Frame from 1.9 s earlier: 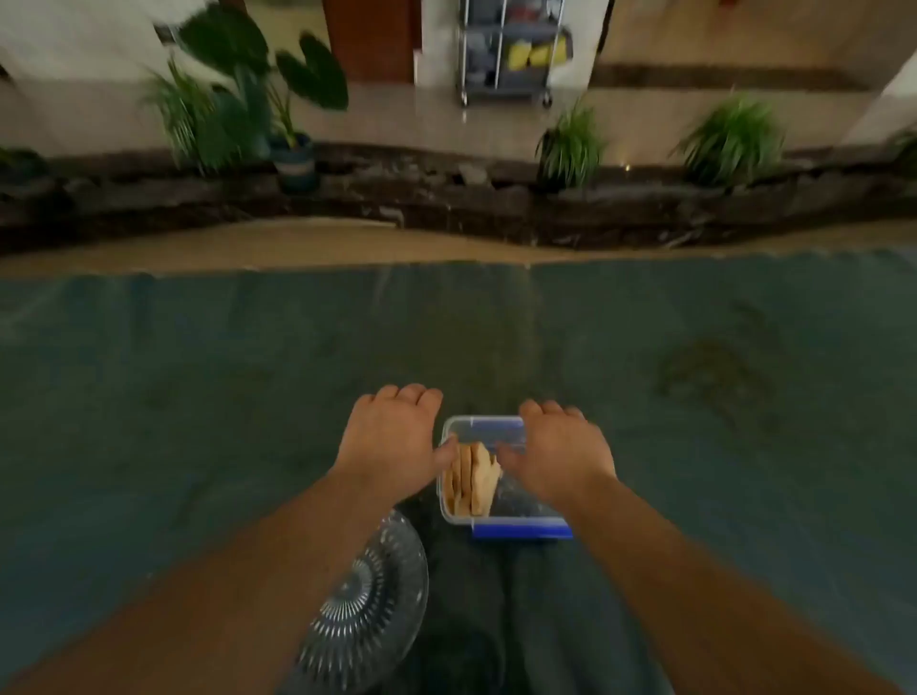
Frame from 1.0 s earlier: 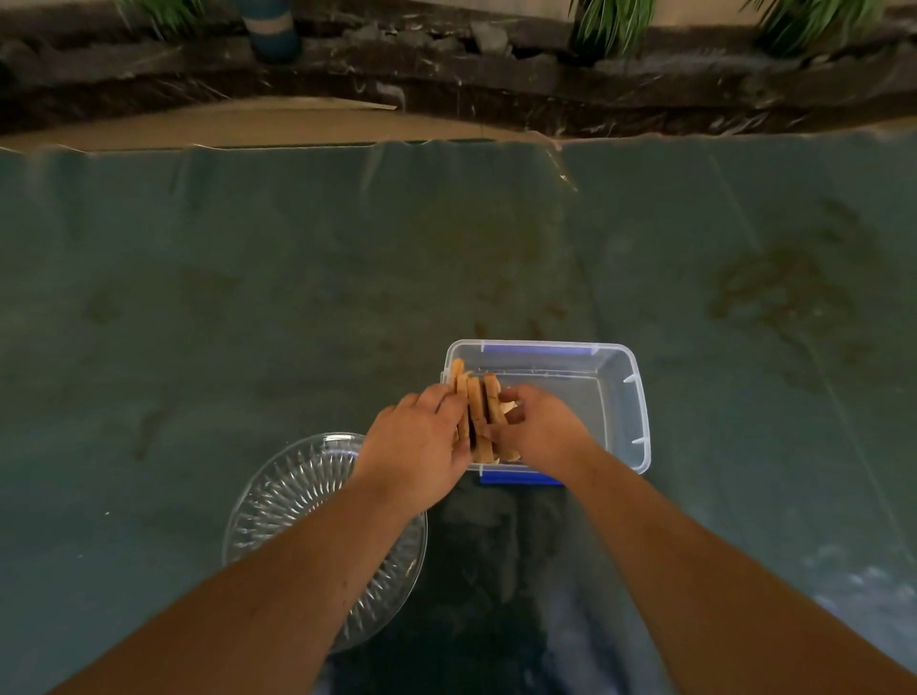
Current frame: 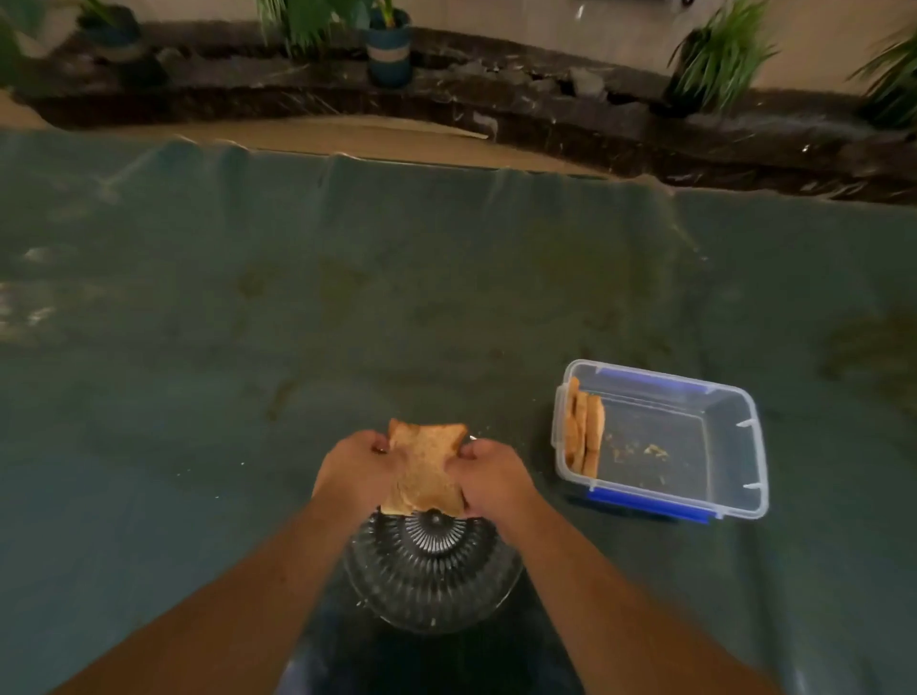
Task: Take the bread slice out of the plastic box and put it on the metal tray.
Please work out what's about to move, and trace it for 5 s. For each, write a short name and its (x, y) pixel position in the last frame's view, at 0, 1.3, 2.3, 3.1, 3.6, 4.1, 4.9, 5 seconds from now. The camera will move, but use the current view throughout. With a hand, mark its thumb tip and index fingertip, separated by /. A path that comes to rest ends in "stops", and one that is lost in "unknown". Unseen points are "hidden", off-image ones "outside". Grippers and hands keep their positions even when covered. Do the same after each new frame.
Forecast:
bread slice: (593, 434) (607, 433) (611, 397) (491, 483) (486, 474) (497, 484) stops
bread slice: (580, 431) (600, 449) (523, 400) (387, 561) (395, 542) (413, 580) stops
bread slice: (572, 423) (572, 423) (572, 423) (572, 423) (572, 423) (583, 418) (589, 417) (604, 407)
left hand: (403, 449)/(392, 459) (611, 408)/(601, 392) (491, 382)/(492, 350) (371, 531)/(371, 499) (413, 581)/(416, 544) (460, 501)/(452, 501) (573, 404)/(564, 406) (586, 386)/(568, 392)
right hand: (450, 466)/(446, 469) (580, 446)/(601, 404) (630, 397)/(630, 393) (503, 487)/(524, 451) (487, 522)/(462, 478) (568, 421)/(576, 409) (609, 427)/(598, 420) (633, 415)/(616, 407)

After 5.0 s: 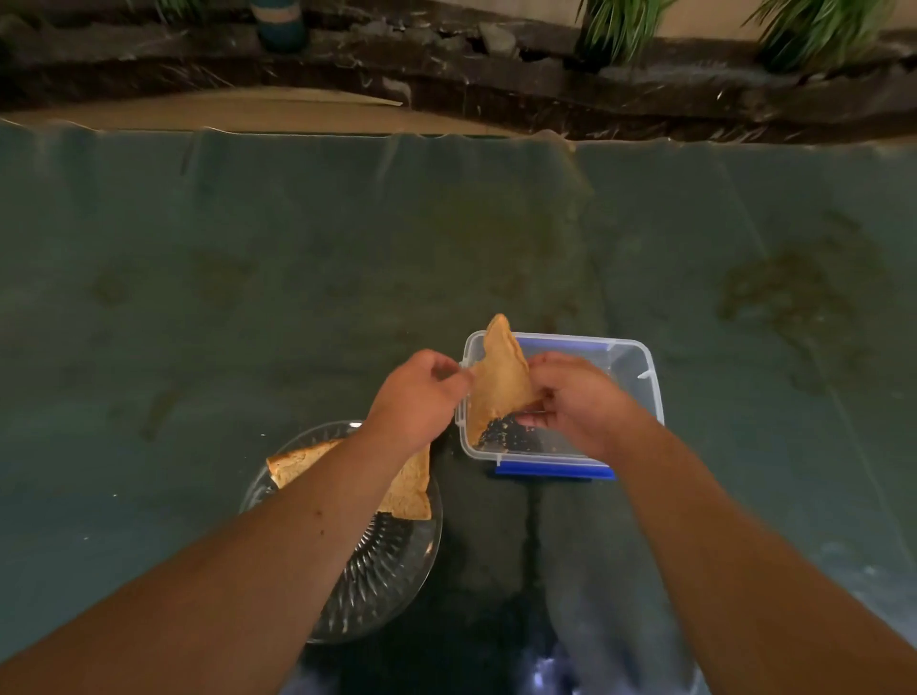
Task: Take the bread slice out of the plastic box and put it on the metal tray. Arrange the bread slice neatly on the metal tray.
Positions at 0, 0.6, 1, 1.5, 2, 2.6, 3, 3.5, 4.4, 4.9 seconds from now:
bread slice: (408, 489) (408, 489) (408, 489) (408, 489) (364, 466) (373, 466) (373, 448) (368, 452) (392, 471) (379, 465)
bread slice: (270, 608) (270, 608) (270, 608) (277, 599) (295, 555) (295, 555) (295, 555) (297, 558) (303, 574) (292, 579)
bread slice: (497, 380) (395, 461) (387, 531) (367, 542) (373, 536) (373, 536) (373, 536) (371, 547) (369, 564) (356, 573)
left hand: (473, 361)/(460, 369) (386, 423)/(381, 410) (355, 520)/(349, 496) (325, 544)/(318, 525) (312, 491)/(301, 458) (316, 474)/(296, 442) (311, 447)/(308, 424) (331, 525)/(322, 502) (330, 564)/(334, 505) (331, 562)/(321, 485)
right hand: (527, 384)/(510, 378) (430, 461)/(430, 467) (427, 524)/(433, 545) (378, 505)/(385, 468) (385, 472)/(387, 446) (388, 456)/(388, 431) (392, 440)/(388, 417) (364, 512)/(363, 489) (371, 588)/(371, 549) (351, 523)/(365, 461)

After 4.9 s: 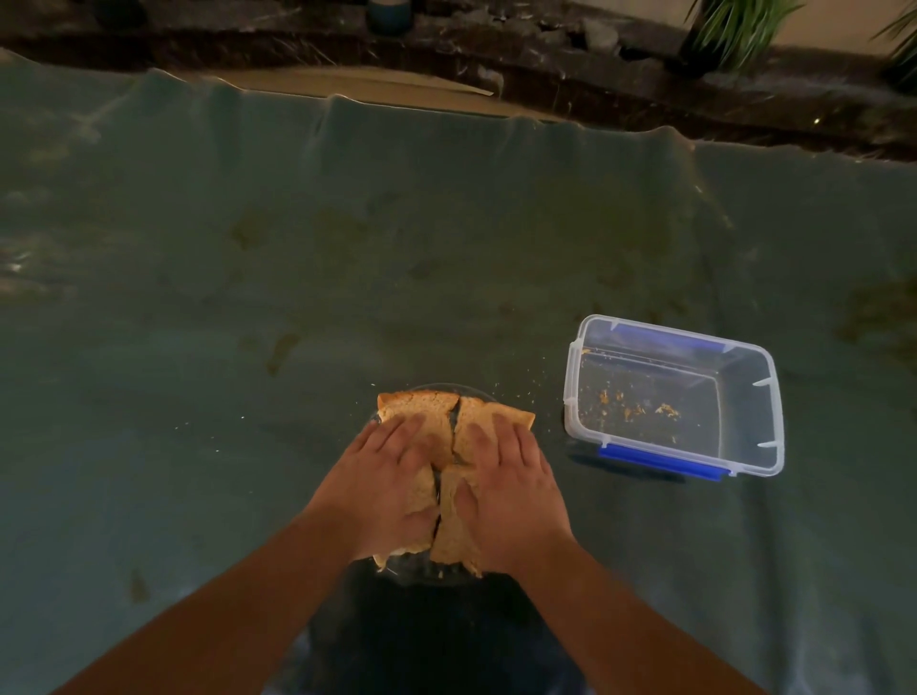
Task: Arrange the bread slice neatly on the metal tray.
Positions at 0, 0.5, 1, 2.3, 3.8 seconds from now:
left hand: (438, 509)/(429, 438) (428, 508)/(415, 469) (434, 503)/(426, 464) (427, 506)/(413, 460) (442, 486)/(428, 440)
right hand: (461, 477)/(477, 422) (465, 487)/(461, 458) (471, 497)/(466, 474) (460, 528)/(460, 481) (450, 477)/(459, 427)

